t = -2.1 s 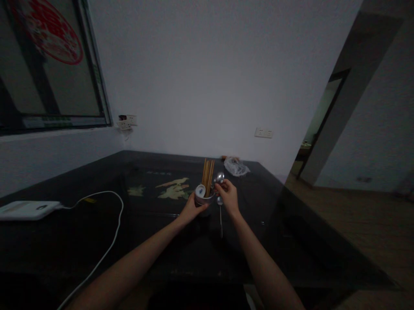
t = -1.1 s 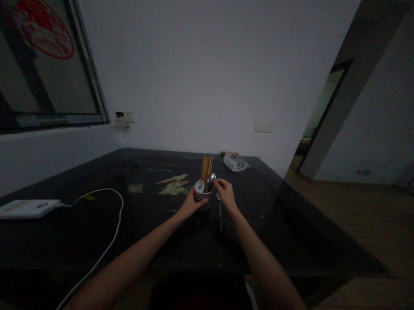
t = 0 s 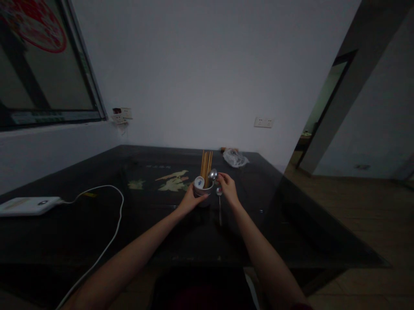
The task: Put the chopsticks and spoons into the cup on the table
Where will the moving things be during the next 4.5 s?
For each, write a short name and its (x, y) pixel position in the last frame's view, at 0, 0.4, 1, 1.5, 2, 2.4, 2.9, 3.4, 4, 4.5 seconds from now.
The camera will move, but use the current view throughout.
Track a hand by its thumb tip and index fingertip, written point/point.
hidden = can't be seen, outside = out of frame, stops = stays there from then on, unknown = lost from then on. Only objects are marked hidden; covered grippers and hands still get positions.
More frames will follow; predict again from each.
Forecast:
long thin metal spoon: (220, 206) (220, 206) (220, 206) (220, 206) (220, 206) (224, 200) (228, 204) (227, 208) (227, 212) (229, 202)
left hand: (208, 195)/(201, 182) (206, 193)/(198, 179) (201, 187)/(196, 177) (203, 188)/(206, 181) (223, 206)/(224, 202) (224, 210)/(225, 207) (225, 214)/(225, 205) (225, 203)/(222, 201) (225, 208)/(223, 208) (232, 197)/(229, 199)
right hand: (219, 176)/(217, 175) (237, 169)/(234, 170) (231, 186)/(230, 193) (229, 191)/(228, 196) (229, 191)/(228, 196) (229, 191)/(228, 196) (233, 190)/(232, 194) stops

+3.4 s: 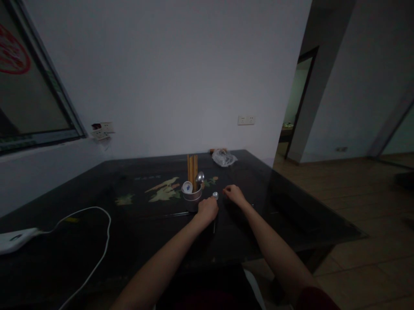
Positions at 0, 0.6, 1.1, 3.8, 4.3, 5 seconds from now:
long thin metal spoon: (215, 208) (215, 213) (206, 202) (193, 179) (195, 179) (201, 182)
left hand: (216, 203)/(214, 202) (216, 209)/(215, 209) (217, 197)/(215, 199) (193, 182)/(192, 182) (193, 183)/(193, 180) (190, 180)/(190, 176)
right hand: (224, 190)/(224, 194) (225, 190)/(224, 194) (225, 190)/(224, 193) (191, 207)/(195, 186) stops

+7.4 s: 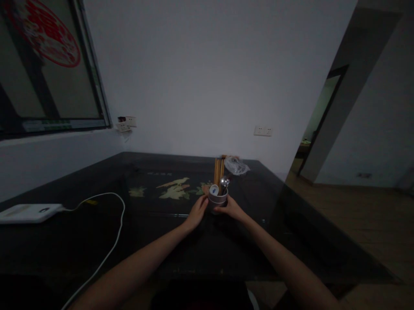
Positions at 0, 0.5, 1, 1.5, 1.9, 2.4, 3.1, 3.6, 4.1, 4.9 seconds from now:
metal utensil cup: (218, 201) (240, 201) (246, 201) stops
large metal spoon: (222, 188) (245, 188) (251, 189) stops
long thin metal spoon: (226, 188) (248, 188) (255, 188) stops
left hand: (209, 199)/(211, 196) (235, 208)/(235, 196) (239, 213)/(237, 199) (240, 216)/(238, 200) (240, 216)/(239, 200) (240, 216)/(238, 200) (240, 216)/(238, 201) (240, 217)/(239, 201) (237, 210)/(237, 199) (209, 217)/(207, 222)
right hand: (214, 209)/(217, 195) (237, 208)/(238, 195) (243, 208)/(244, 195) (244, 208)/(245, 195) (244, 208)/(245, 195) (244, 208)/(245, 194) (244, 208)/(245, 195) (244, 208)/(246, 195) (251, 211)/(250, 197) (214, 218)/(214, 222)

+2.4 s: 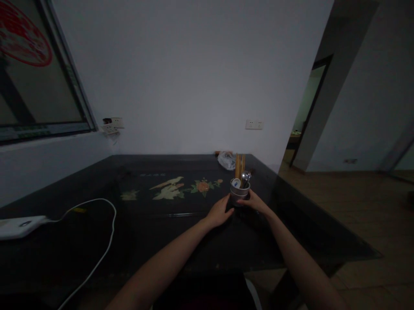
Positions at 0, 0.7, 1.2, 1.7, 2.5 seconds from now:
left hand: (234, 210)/(232, 194) (234, 210)/(232, 195) (234, 210)/(232, 195) (231, 204)/(230, 194) (203, 214)/(201, 218)
right hand: (237, 201)/(238, 188) (238, 202)/(239, 189) (238, 201)/(239, 188) (244, 204)/(244, 190) (208, 214)/(208, 218)

